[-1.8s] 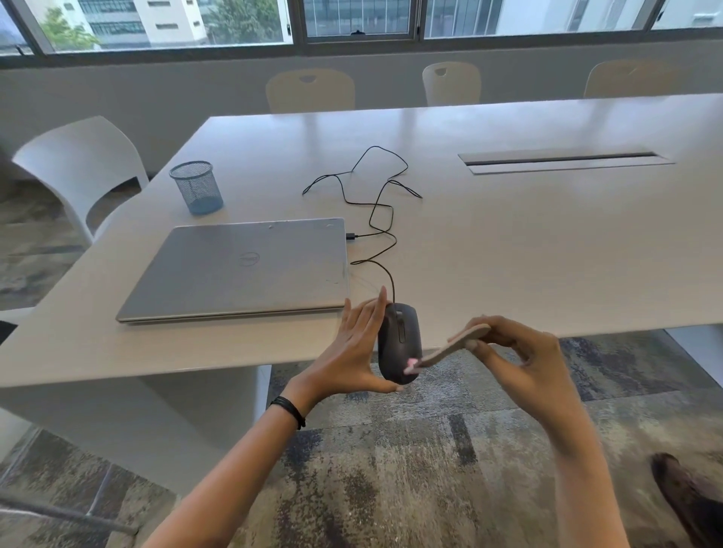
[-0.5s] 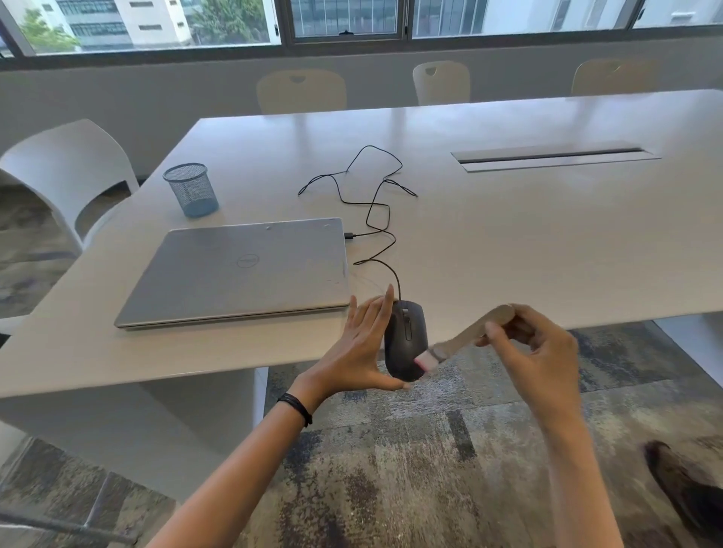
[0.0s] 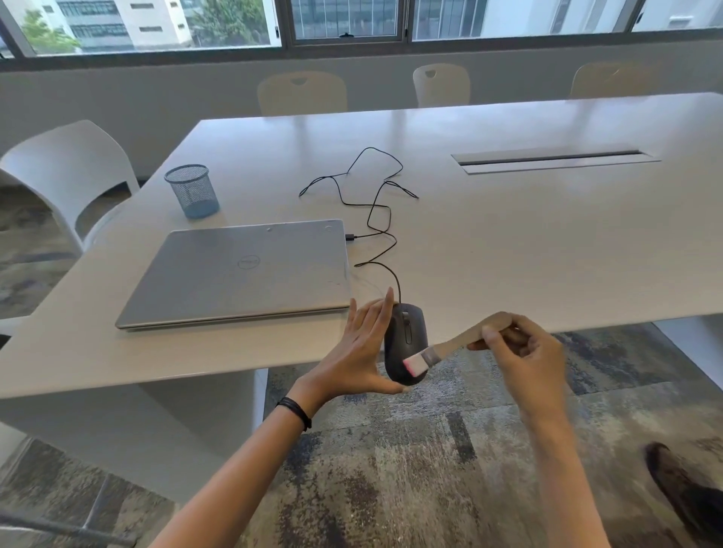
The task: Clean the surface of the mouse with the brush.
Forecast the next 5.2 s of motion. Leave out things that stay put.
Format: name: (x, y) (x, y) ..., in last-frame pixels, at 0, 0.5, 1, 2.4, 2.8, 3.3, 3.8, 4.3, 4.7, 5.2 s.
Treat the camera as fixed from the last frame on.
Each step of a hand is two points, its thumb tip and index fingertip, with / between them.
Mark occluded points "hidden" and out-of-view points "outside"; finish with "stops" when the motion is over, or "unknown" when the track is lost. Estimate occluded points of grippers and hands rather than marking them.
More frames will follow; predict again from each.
black wired mouse: (406, 342) (407, 357) (417, 365) (414, 348) (415, 349) (415, 358) (416, 357) (415, 356) (408, 349) (407, 344)
small wooden-handled brush: (458, 343) (475, 335) (498, 327) (469, 339) (439, 354) (466, 325) (443, 332) (432, 336) (444, 338) (466, 354)
left hand: (415, 389)/(387, 286) (415, 402)/(390, 295) (425, 410)/(401, 304) (424, 393)/(394, 291) (427, 394)/(398, 293) (425, 401)/(393, 297) (425, 399)/(393, 295) (426, 400)/(397, 292) (419, 391)/(387, 288) (418, 385)/(385, 285)
right hand: (483, 324)/(486, 319) (503, 323)/(506, 324) (525, 320)/(535, 322) (497, 329)/(502, 330) (454, 342)/(461, 341) (490, 325)/(498, 327) (467, 345)/(463, 330) (452, 351)/(445, 335) (465, 349)/(464, 334) (485, 351)/(483, 345)

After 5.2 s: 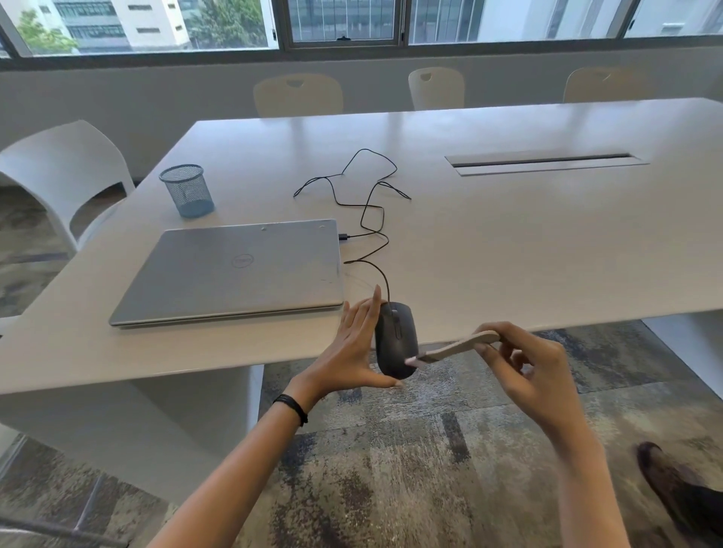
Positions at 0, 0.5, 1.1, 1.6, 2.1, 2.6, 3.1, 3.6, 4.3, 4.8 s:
black wired mouse: (396, 340) (400, 341) (402, 335) (399, 334) (396, 332) (394, 328) (390, 325) (385, 332) (370, 338) (365, 340)
small wooden-handled brush: (452, 349) (468, 330) (436, 334) (454, 348) (454, 339) (425, 332) (450, 312) (434, 322) (415, 322) (402, 325)
left hand: (407, 381)/(375, 282) (410, 381)/(378, 285) (411, 377)/(378, 283) (410, 376)/(375, 279) (409, 372)/(373, 277) (405, 369)/(372, 274) (400, 367)/(371, 270) (394, 373)/(373, 275) (377, 379)/(358, 278) (371, 383)/(353, 281)
right hand: (471, 346)/(468, 339) (489, 332)/(492, 322) (459, 336)/(458, 327) (480, 341)/(476, 335) (486, 332)/(481, 324) (449, 326)/(448, 321) (478, 311)/(473, 305) (464, 316)/(459, 316) (438, 325)/(439, 323) (430, 328)/(433, 326)

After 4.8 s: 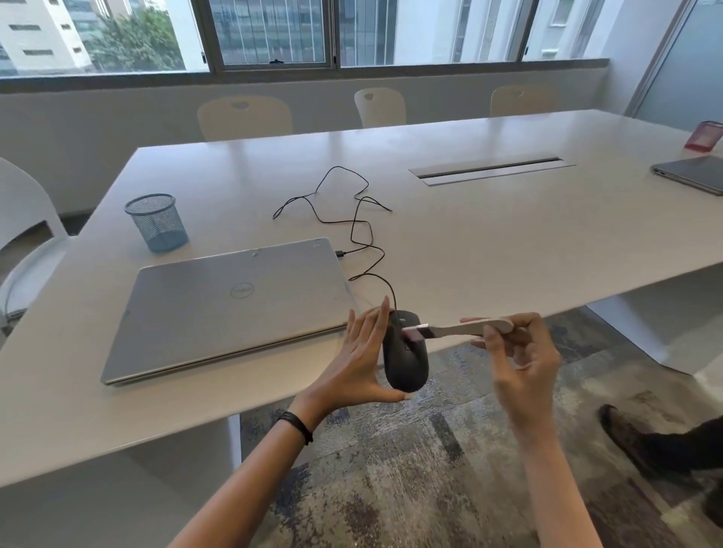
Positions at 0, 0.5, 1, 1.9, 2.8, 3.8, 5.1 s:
black wired mouse: (404, 351) (409, 348) (420, 339) (446, 350) (454, 351) (452, 350) (446, 348)
small wooden-handled brush: (458, 329) (438, 321) (451, 311) (504, 310) (502, 349) (515, 319) (500, 303)
left hand: (417, 393)/(383, 294) (420, 390)/(386, 292) (432, 381)/(397, 283) (460, 392)/(424, 295) (469, 394)/(430, 296) (466, 393)/(426, 296) (461, 388)/(422, 293)
right hand: (483, 328)/(494, 325) (461, 324)/(466, 321) (469, 313)/(476, 309) (520, 312)/(525, 307) (520, 340)/(532, 335) (535, 314)/(541, 305) (517, 305)/(525, 307)

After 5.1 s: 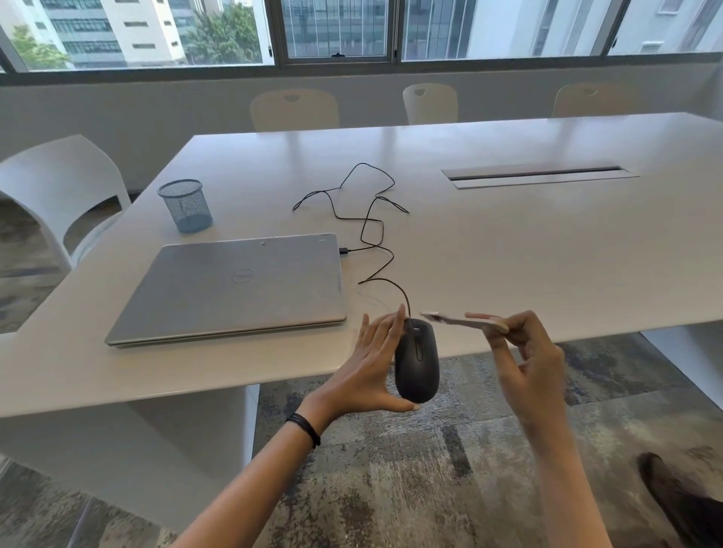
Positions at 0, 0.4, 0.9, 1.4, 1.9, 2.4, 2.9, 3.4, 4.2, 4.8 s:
black wired mouse: (416, 360) (415, 356) (410, 356) (410, 357) (413, 356) (413, 357) (417, 356) (415, 357) (418, 308) (410, 288)
small wooden-handled brush: (465, 322) (458, 326) (468, 344) (453, 366) (439, 351) (453, 365) (449, 367) (490, 335) (475, 310) (456, 245)
left hand: (426, 404)/(399, 300) (424, 400)/(397, 297) (417, 397)/(391, 298) (418, 401)/(392, 299) (420, 400)/(393, 300) (421, 401)/(393, 300) (426, 402)/(399, 299) (420, 400)/(393, 300) (404, 332)/(380, 250) (406, 287)/(384, 228)
right hand: (484, 327)/(492, 331) (476, 324)/(488, 332) (488, 335)/(503, 339) (474, 351)/(484, 352) (460, 344)/(472, 344) (463, 348)/(476, 346) (465, 347)/(479, 346) (521, 326)/(531, 323) (514, 306)/(522, 310) (479, 238)/(486, 237)

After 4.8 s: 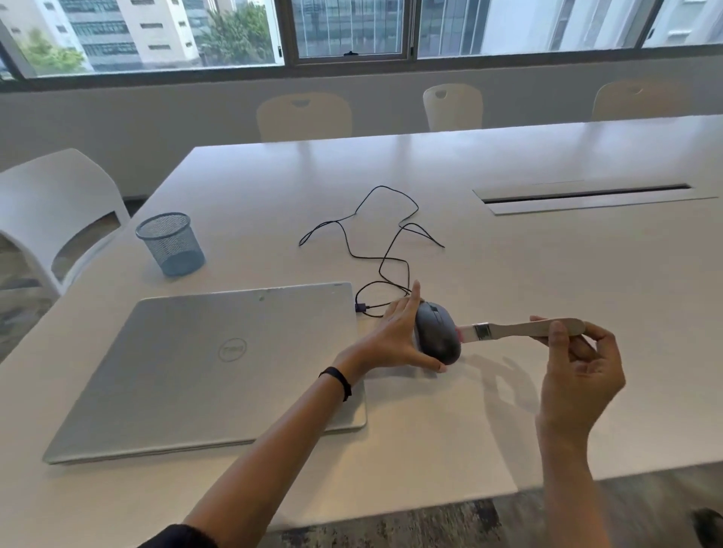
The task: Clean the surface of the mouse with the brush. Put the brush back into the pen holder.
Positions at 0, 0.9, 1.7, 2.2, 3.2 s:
black wired mouse: (437, 332) (446, 352) (495, 350) stops
small wooden-handled brush: (521, 330) (483, 227) (306, 177) (199, 155) (176, 228)
left hand: (444, 369)/(413, 282) (439, 377)/(423, 292) (248, 254)/(238, 215) (179, 226)/(155, 186) (183, 233)/(164, 207)
right hand: (557, 322)/(570, 325) (516, 208)/(521, 208) (326, 162)/(326, 158) (221, 143)/(217, 141) (185, 211)/(184, 208)

